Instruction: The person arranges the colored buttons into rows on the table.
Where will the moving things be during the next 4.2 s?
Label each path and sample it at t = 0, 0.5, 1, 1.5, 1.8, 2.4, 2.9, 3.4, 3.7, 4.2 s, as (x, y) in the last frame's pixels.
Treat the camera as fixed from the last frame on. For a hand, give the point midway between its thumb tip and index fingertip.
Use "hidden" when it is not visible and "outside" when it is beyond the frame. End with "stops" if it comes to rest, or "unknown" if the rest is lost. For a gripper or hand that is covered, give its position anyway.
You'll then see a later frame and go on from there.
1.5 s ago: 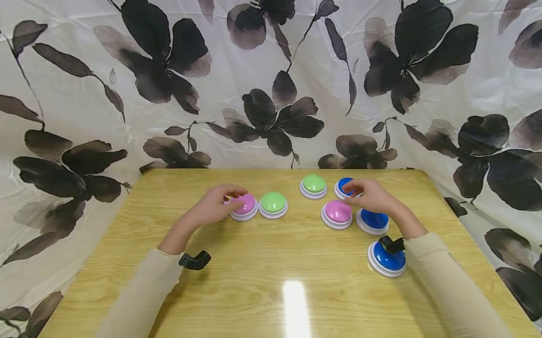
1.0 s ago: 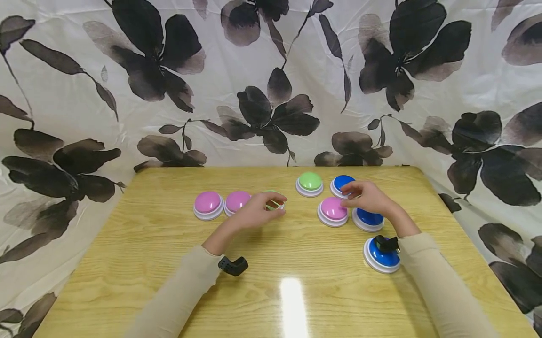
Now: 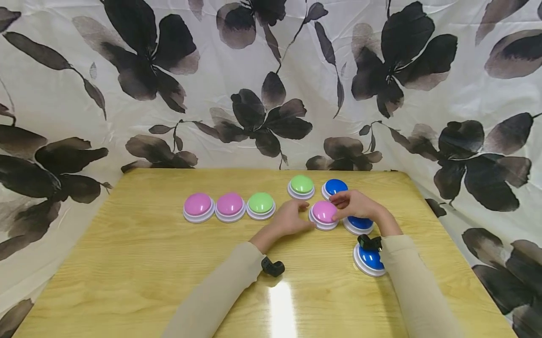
pink button with white base: (324, 214) (325, 215) (324, 211) (314, 200) (301, 195) (260, 188) (228, 185) (202, 185) (186, 185) (173, 191)
left hand: (306, 213) (308, 215) (309, 211) (300, 201) (287, 197) (248, 191) (215, 187) (190, 187) (174, 188) (160, 192)
right hand: (323, 207) (321, 212) (320, 209) (310, 199) (298, 195) (257, 189) (226, 186) (201, 185) (185, 186) (172, 191)

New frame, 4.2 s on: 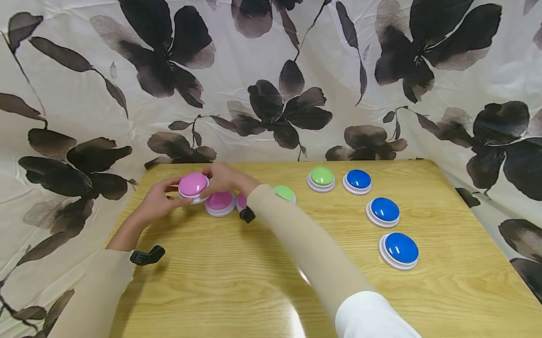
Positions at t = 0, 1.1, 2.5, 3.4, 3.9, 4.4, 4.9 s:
pink button with white base: (194, 187) (190, 198) (189, 203) stops
left hand: (182, 188) (178, 199) (177, 204) (175, 203) (174, 193) (209, 191) (249, 189)
right hand: (193, 186) (190, 198) (189, 202) (205, 182) (251, 167) (295, 166) (310, 172)

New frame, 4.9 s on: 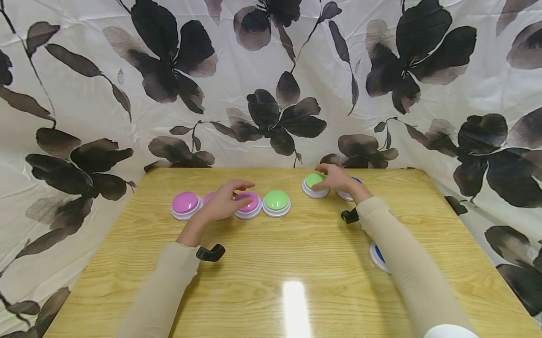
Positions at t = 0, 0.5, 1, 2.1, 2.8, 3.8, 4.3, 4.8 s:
green button with white base: (315, 184) (315, 184) (316, 184) (315, 185) (311, 182) (295, 192) (283, 212) (278, 220)
left hand: (246, 192) (269, 193) (290, 186) (300, 186) (298, 182) (281, 194) (269, 211) (264, 220)
right hand: (305, 177) (308, 182) (309, 183) (306, 187) (303, 182) (288, 193) (277, 211) (272, 219)

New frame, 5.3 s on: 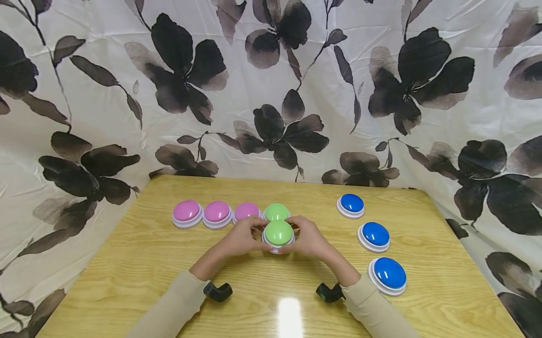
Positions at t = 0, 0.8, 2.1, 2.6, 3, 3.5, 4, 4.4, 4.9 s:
left hand: (265, 235) (265, 241) (264, 244) (258, 231) (263, 229) (284, 223) (314, 211) (326, 206) (334, 204)
right hand: (272, 235) (270, 240) (270, 242) (291, 217) (322, 191) (337, 185) (349, 192) (353, 197) (351, 202)

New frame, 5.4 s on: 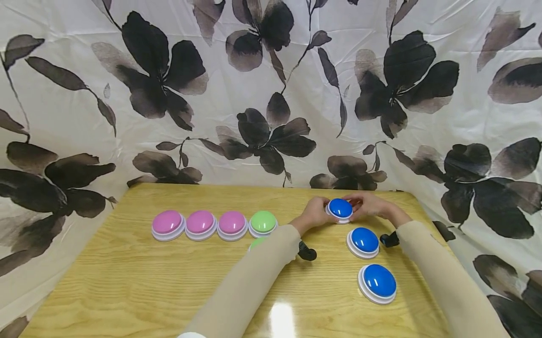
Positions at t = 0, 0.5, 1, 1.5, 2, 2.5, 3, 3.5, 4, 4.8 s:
blue button with white base: (340, 209) (340, 209) (338, 203) (316, 201) (279, 204) (253, 217) (234, 234) (228, 244) (227, 250) (228, 253)
left hand: (326, 210) (327, 208) (325, 202) (302, 200) (268, 205) (241, 217) (225, 232) (217, 243) (217, 248) (219, 250)
right hand: (337, 209) (337, 207) (336, 202) (314, 199) (279, 204) (254, 216) (235, 233) (227, 242) (223, 249) (226, 251)

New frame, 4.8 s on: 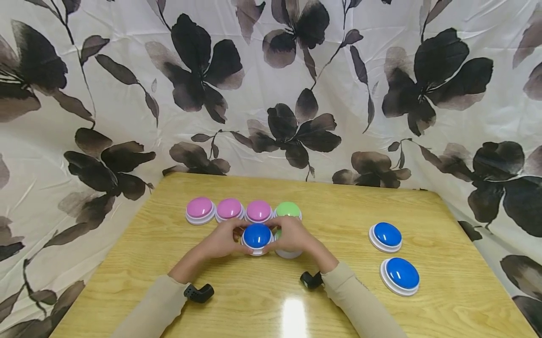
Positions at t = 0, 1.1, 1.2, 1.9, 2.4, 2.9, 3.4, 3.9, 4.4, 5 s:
left hand: (248, 236) (248, 240) (248, 240) (248, 241) (246, 240) (247, 241) (247, 232) (288, 238) (328, 261) (350, 272)
right hand: (254, 237) (254, 240) (254, 240) (254, 241) (271, 216) (307, 196) (375, 204) (400, 245) (403, 273) (397, 274)

